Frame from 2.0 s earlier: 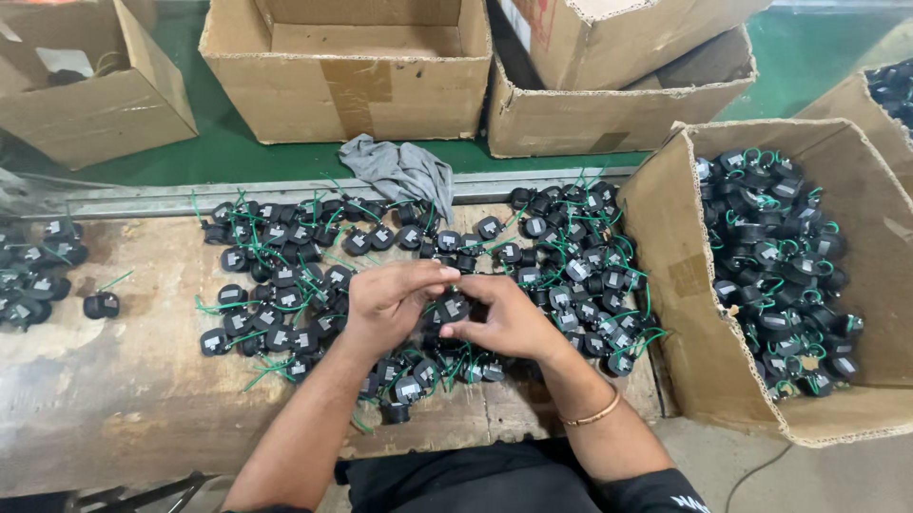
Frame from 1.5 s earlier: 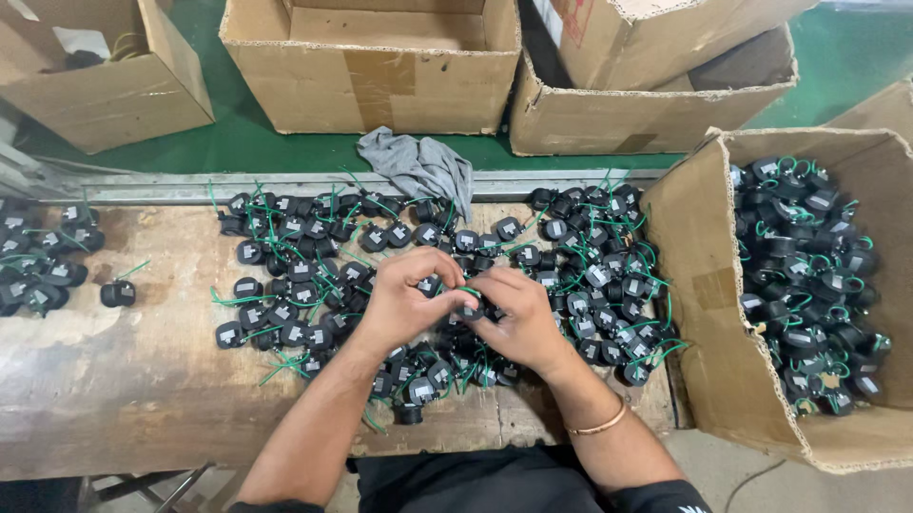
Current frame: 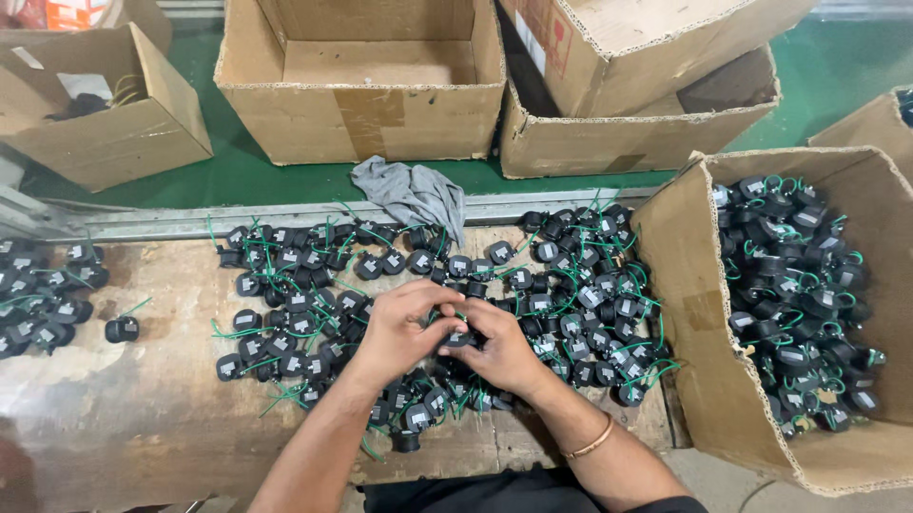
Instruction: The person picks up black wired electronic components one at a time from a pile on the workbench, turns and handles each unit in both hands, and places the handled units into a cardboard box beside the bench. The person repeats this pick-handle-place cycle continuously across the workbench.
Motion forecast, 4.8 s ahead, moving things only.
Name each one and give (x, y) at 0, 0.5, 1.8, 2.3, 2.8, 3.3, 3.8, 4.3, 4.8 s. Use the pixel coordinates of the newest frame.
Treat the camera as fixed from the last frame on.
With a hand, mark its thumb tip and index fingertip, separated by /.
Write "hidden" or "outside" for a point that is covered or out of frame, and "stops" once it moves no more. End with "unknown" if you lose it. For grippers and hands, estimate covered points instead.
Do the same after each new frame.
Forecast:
black component with green wire: (459, 336) (525, 289) hidden hidden hidden hidden hidden hidden hidden
black component with green wire: hidden hidden hidden (408, 254) (403, 255) (429, 295) (446, 301) (459, 289) (472, 277)
left hand: (459, 326)/(458, 300) (416, 304)/(442, 288) (443, 287)/(430, 271) (407, 273)/(421, 265) (393, 253)/(393, 235) (426, 275)/(426, 262) (454, 294)/(429, 279) (416, 270)/(441, 224) (417, 269)/(420, 239)
right hand: (443, 354)/(446, 316) (501, 296)/(515, 259) (471, 314)/(495, 291) (631, 279)/(664, 239) (498, 343)/(497, 324) (417, 315)/(414, 277) (436, 316)/(439, 285) (437, 302)/(420, 278) (444, 287)/(442, 268)

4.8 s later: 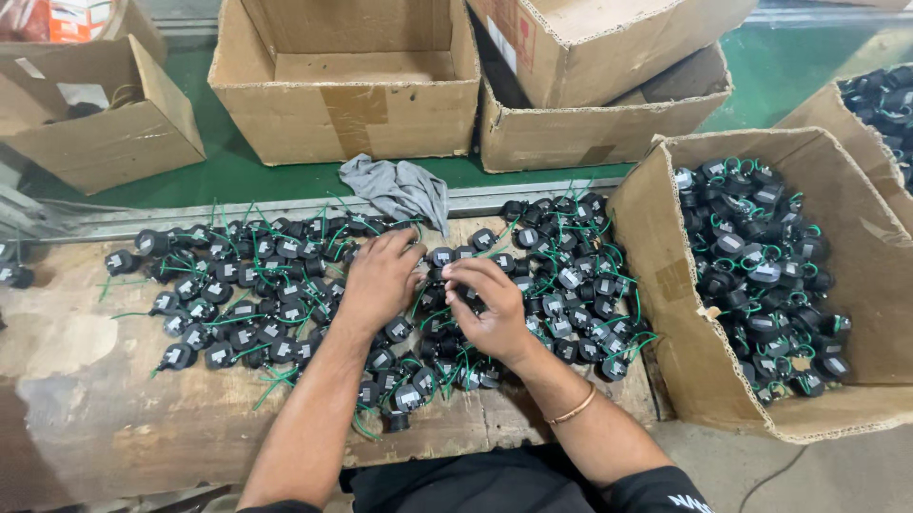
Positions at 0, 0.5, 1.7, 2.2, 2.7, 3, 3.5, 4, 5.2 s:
black component with green wire: (478, 281) (491, 268) hidden hidden hidden hidden hidden hidden hidden
black component with green wire: hidden (391, 243) (469, 281) (476, 278) hidden hidden hidden hidden hidden
black component with green wire: hidden hidden hidden hidden hidden hidden hidden (427, 257) (449, 289)
left hand: (422, 275)/(424, 244) (401, 247)/(400, 233) (423, 262)/(412, 250) (359, 227)/(354, 224) (451, 281)/(450, 269) (466, 291)/(442, 279) (421, 251)/(408, 208) (414, 259)/(420, 246) (448, 279)/(443, 270)
right hand: (451, 292)/(449, 272) (465, 278)/(484, 232) (456, 293)/(459, 268) (460, 285)/(459, 244) (441, 325)/(447, 287) (448, 305)/(454, 280) (442, 305)/(468, 289) (449, 295)/(479, 284) (441, 309)/(456, 273)

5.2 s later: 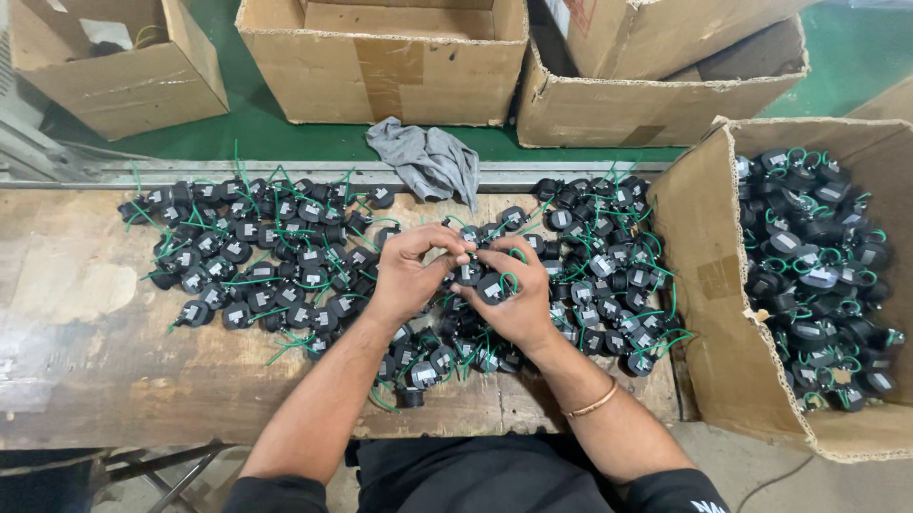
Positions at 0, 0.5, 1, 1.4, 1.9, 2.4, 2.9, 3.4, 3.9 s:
black component with green wire: (494, 289) (559, 224) (521, 260) (522, 277) (507, 294) hidden hidden hidden hidden
black component with green wire: (468, 271) (534, 243) (499, 248) (499, 252) (493, 266) (693, 207) hidden hidden hidden
black component with green wire: hidden hidden (453, 287) (479, 276) (471, 278) (671, 231) hidden hidden hidden
black component with green wire: hidden hidden hidden hidden hidden hidden hidden (453, 300) (469, 280)
left hand: (468, 260)/(464, 250) (440, 245)/(450, 227) (444, 256)/(455, 250) (465, 272)/(467, 258) (466, 262)/(450, 253) (411, 227)/(390, 205) (417, 241)/(416, 222) (449, 274)/(440, 264) (443, 276)/(440, 266)
right hand: (458, 291)/(478, 255) (568, 235)/(565, 203) (504, 267)/(489, 232) (482, 284)/(493, 235) (462, 292)/(488, 248) (736, 225)/(728, 193) (895, 277)/(886, 240) (477, 315)/(480, 225) (464, 305)/(470, 223)

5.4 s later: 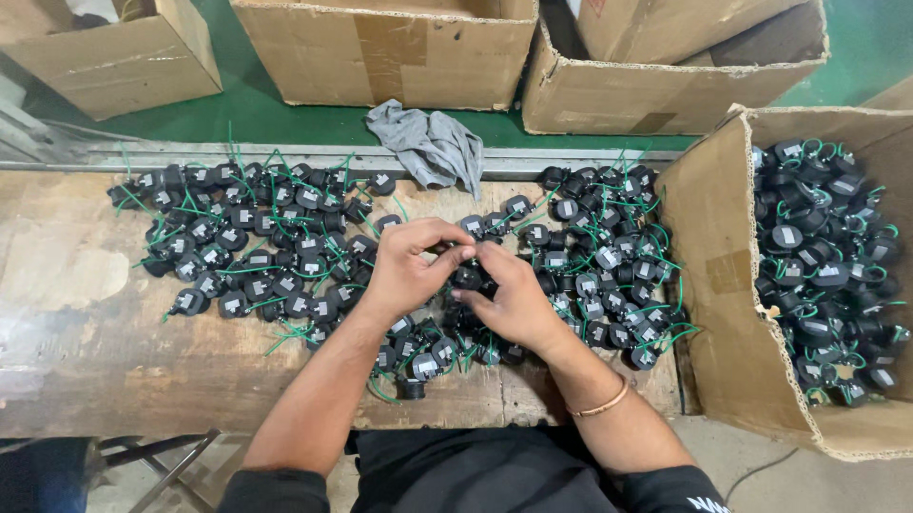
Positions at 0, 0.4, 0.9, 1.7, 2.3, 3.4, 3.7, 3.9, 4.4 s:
black component with green wire: (468, 278) (482, 264) (490, 275) (596, 234) hidden hidden hidden hidden hidden
black component with green wire: hidden hidden hidden hidden (475, 276) (536, 265) (488, 293) (511, 275) (517, 291)
black component with green wire: (388, 225) (388, 225) (388, 225) (388, 225) (388, 225) (434, 219) (464, 278) (480, 259) (487, 278)
left hand: (466, 250)/(466, 238) (465, 259)/(462, 248) (462, 247)/(459, 222) (457, 250)/(453, 233) (466, 260)/(469, 247) (419, 220)/(425, 205) (455, 257)/(468, 249) (464, 270)/(463, 250) (459, 256)/(445, 241)
right hand: (458, 293)/(463, 251) (474, 286)/(471, 251) (470, 289)/(476, 237) (567, 222)/(584, 205) (464, 302)/(469, 262) (490, 263)/(506, 235) (455, 306)/(459, 258) (471, 282)/(483, 243) (480, 285)/(494, 256)

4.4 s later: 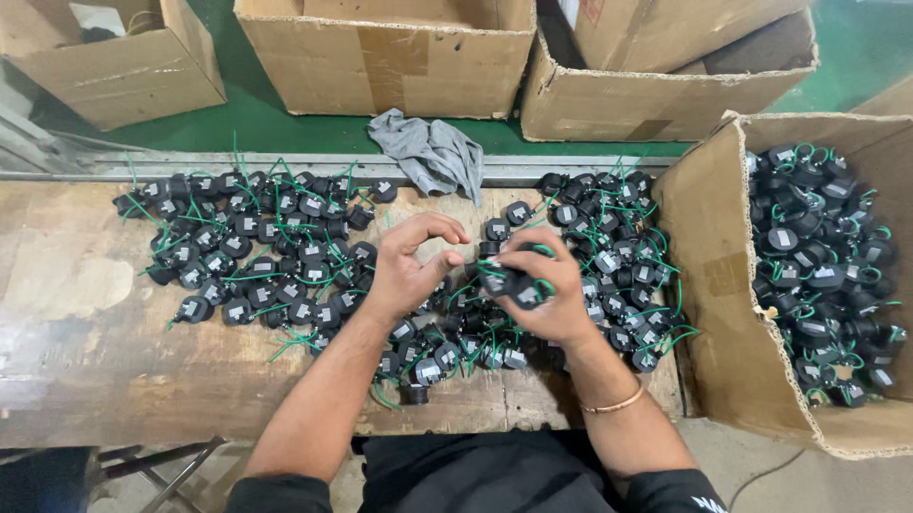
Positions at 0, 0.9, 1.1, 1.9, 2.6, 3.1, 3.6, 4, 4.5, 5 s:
black component with green wire: hidden hidden hidden (444, 283) (476, 281) (544, 245) hidden hidden hidden hidden
black component with green wire: hidden hidden hidden hidden hidden hidden (475, 295) (476, 288) (516, 263) hidden
black component with green wire: hidden hidden hidden hidden hidden hidden hidden hidden (427, 297) (463, 282)
left hand: (468, 258)/(453, 244) (466, 283)/(492, 271) (469, 282)/(481, 251) (449, 257)/(442, 247) (477, 274)/(453, 258) (476, 273)/(484, 261) (472, 270)/(479, 260) (482, 281)/(460, 267) (427, 291)/(443, 282) (457, 264)/(469, 255)
right hand: (489, 286)/(503, 258) (607, 245)/(632, 199) (556, 247)/(568, 216) (495, 291)/(498, 223) (475, 291)/(477, 259) (527, 247)/(534, 211) (461, 313)/(463, 275) (464, 300)/(468, 271) (491, 266)/(488, 235) (460, 306)/(467, 266)

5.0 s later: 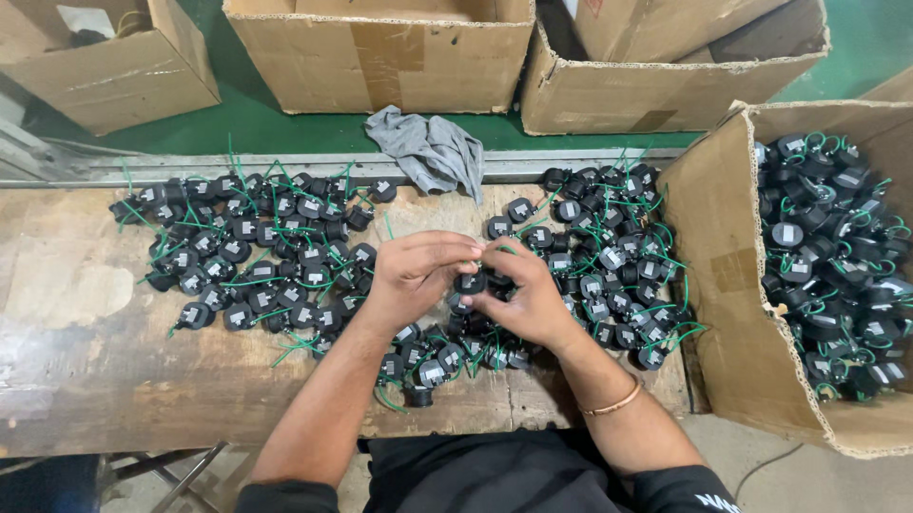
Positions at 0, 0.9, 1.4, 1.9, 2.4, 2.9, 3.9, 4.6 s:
black component with green wire: hidden hidden hidden (442, 294) (476, 273) (474, 279) (487, 262) hidden
black component with green wire: hidden hidden hidden hidden hidden hidden (460, 279) (532, 277)
left hand: (463, 263)/(475, 254) (458, 274)/(454, 256) (421, 281)/(425, 249) (426, 281)/(428, 269) (452, 266)/(459, 258) (384, 202)/(368, 198) (439, 264)/(444, 248) (485, 261)/(496, 246)
right hand: (466, 305)/(473, 265) (474, 298)/(484, 256) (872, 247)/(867, 171) (492, 306)/(485, 235) (467, 296)/(464, 267) (469, 296)/(461, 266) (467, 301)/(484, 215) (493, 271)/(497, 246)

